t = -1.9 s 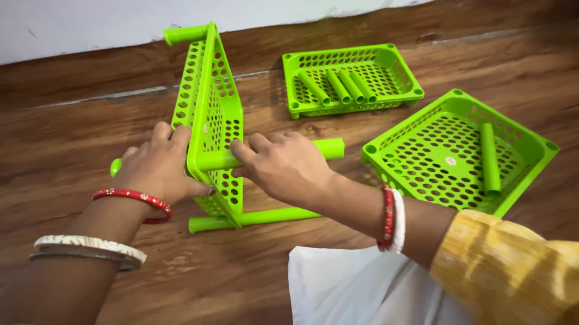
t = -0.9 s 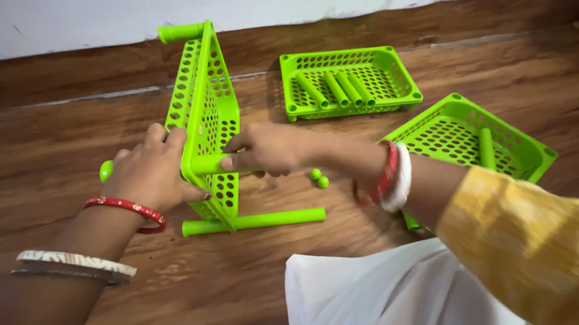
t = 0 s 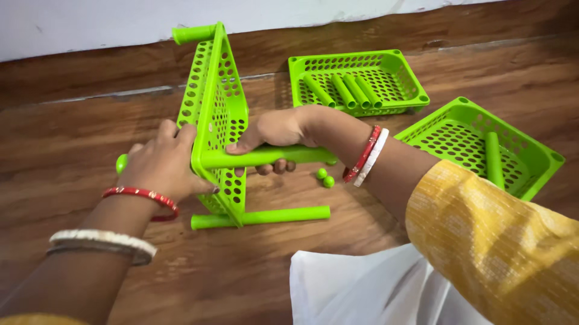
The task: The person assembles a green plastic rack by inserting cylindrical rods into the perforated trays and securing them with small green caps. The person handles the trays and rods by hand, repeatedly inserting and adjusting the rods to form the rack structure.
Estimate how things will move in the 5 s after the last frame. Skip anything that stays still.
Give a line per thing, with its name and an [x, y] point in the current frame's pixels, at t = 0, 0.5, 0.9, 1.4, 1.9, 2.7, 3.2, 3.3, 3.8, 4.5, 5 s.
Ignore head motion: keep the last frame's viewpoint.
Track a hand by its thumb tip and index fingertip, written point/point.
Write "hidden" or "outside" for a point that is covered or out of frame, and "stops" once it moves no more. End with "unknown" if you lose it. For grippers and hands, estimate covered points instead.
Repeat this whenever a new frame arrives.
green perforated tray with legs: [215, 125] [216, 125] [215, 130] [218, 124] [218, 127] [217, 125] [218, 125] [217, 126] [219, 121] [219, 119] [222, 115]
long green plastic rod: [269, 156] [271, 156] [269, 160] [278, 153] [277, 154] [278, 152] [273, 154] [275, 148] [271, 150] [274, 148] [274, 145]
left hand: [213, 193]/[190, 138] [211, 193]/[188, 137] [214, 194]/[192, 140] [216, 191]/[194, 137] [216, 191]/[194, 134] [216, 191]/[193, 135] [218, 190]/[195, 132] [216, 189]/[195, 130] [219, 187]/[197, 128] [215, 186]/[193, 127] [215, 185]/[191, 126]
right hand: [228, 149]/[244, 174] [238, 170]/[250, 154] [231, 155]/[242, 157] [243, 163]/[249, 146] [244, 172]/[241, 139] [240, 173]/[257, 147] [220, 150]/[253, 164] [241, 190]/[249, 144] [257, 180]/[263, 168] [246, 166]/[247, 153] [240, 154]/[232, 136]

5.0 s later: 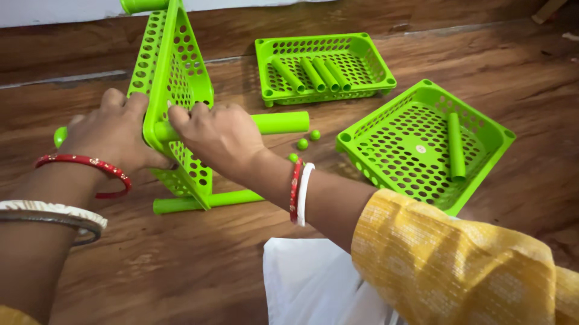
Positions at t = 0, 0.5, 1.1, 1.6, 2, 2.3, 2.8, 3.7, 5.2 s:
green perforated tray with legs: [174, 95] [170, 98] [172, 98] [177, 106] [179, 107] [177, 111] [179, 106] [176, 104] [177, 99]
long green plastic rod: [233, 126] [230, 127] [231, 129] [237, 135] [239, 140] [234, 138] [235, 138] [232, 134] [236, 131]
left hand: [170, 171]/[139, 108] [172, 173]/[140, 109] [171, 172]/[141, 108] [171, 181]/[144, 120] [178, 182]/[150, 121] [175, 182]/[147, 122] [175, 181]/[146, 123] [170, 179]/[142, 118] [175, 176]/[145, 114]
right hand: [196, 137]/[185, 117] [190, 130]/[179, 116] [182, 167]/[192, 148] [211, 158]/[204, 128] [202, 156]/[209, 134] [185, 159]/[198, 128] [176, 148]/[192, 147] [175, 154]/[183, 122] [175, 153]/[178, 116]

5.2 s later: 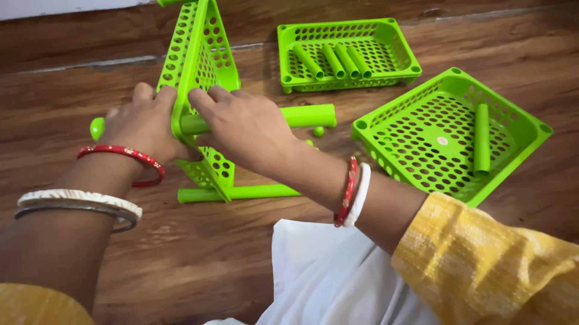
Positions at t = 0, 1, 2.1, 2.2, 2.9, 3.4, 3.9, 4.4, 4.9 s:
green perforated tray with legs: [201, 86] [199, 90] [205, 91] [205, 90] [210, 85] [210, 89] [210, 88] [208, 89] [207, 96]
left hand: [198, 163]/[170, 100] [188, 145]/[173, 109] [191, 141]/[173, 110] [192, 141]/[172, 110] [189, 143]/[176, 114] [193, 143]/[180, 113] [192, 143]/[178, 113] [191, 144]/[176, 114] [189, 146]/[172, 116]
right hand: [199, 140]/[202, 103] [207, 135]/[189, 108] [225, 138]/[227, 110] [223, 140]/[226, 117] [211, 133]/[219, 117] [215, 136]/[212, 114] [198, 130]/[218, 133] [211, 142]/[215, 114] [207, 144]/[208, 115]

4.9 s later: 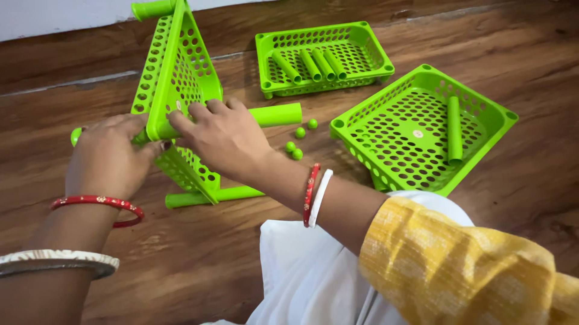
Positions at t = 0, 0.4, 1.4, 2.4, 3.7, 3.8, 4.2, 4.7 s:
long green plastic rod: [230, 121] [236, 120] [235, 121] [246, 120] stops
left hand: [163, 147]/[145, 119] [167, 146]/[148, 118] [170, 151]/[153, 116] [173, 146]/[162, 115] stops
right hand: [179, 143]/[178, 115] [176, 128]/[186, 125] [169, 121]/[193, 119] [184, 110]/[206, 128] [170, 115]/[196, 121] [172, 116]/[198, 126] [182, 117]/[193, 121] [181, 106]/[195, 122]

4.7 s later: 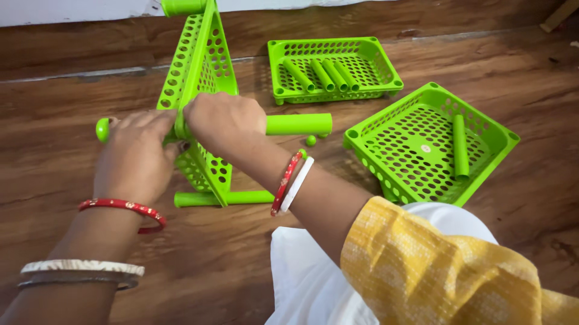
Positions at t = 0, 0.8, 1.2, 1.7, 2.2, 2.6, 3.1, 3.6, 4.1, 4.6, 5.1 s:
right hand: [192, 108]/[204, 126] [168, 100]/[205, 111] [177, 129]/[200, 116] [181, 129]/[202, 134] [197, 136]/[197, 111] [200, 142]/[203, 118] [196, 130]/[204, 122] [200, 138]/[210, 121] [208, 142]/[210, 117] [213, 124]/[214, 119] [203, 125]/[199, 112]

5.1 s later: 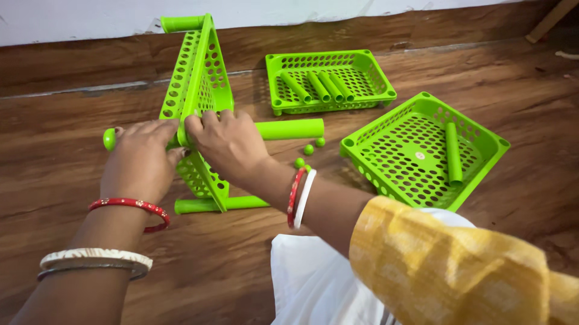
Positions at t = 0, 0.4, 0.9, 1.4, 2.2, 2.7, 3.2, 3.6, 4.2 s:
green perforated tray with legs: [199, 105] [199, 107] [199, 108] [194, 113] [195, 101] [204, 103] [198, 103] [209, 106] [170, 93]
long green plastic rod: [254, 131] [258, 135] [260, 132] [255, 135] [246, 154] [239, 164] [240, 157] [248, 179] [264, 192]
left hand: [185, 154]/[178, 123] [182, 157]/[178, 126] [189, 157]/[178, 126] [184, 159]/[175, 129] [175, 172]/[164, 142] [165, 175]/[160, 146] [166, 171]/[164, 145] [180, 188]/[170, 159] [202, 223]/[189, 197]
right hand: [207, 136]/[203, 124] [207, 163]/[213, 156] [225, 148]/[226, 139] [217, 137]/[212, 127] [232, 176]/[218, 132] [215, 178]/[208, 150] [217, 185]/[201, 147] [203, 183]/[193, 160] [181, 164]/[182, 139]

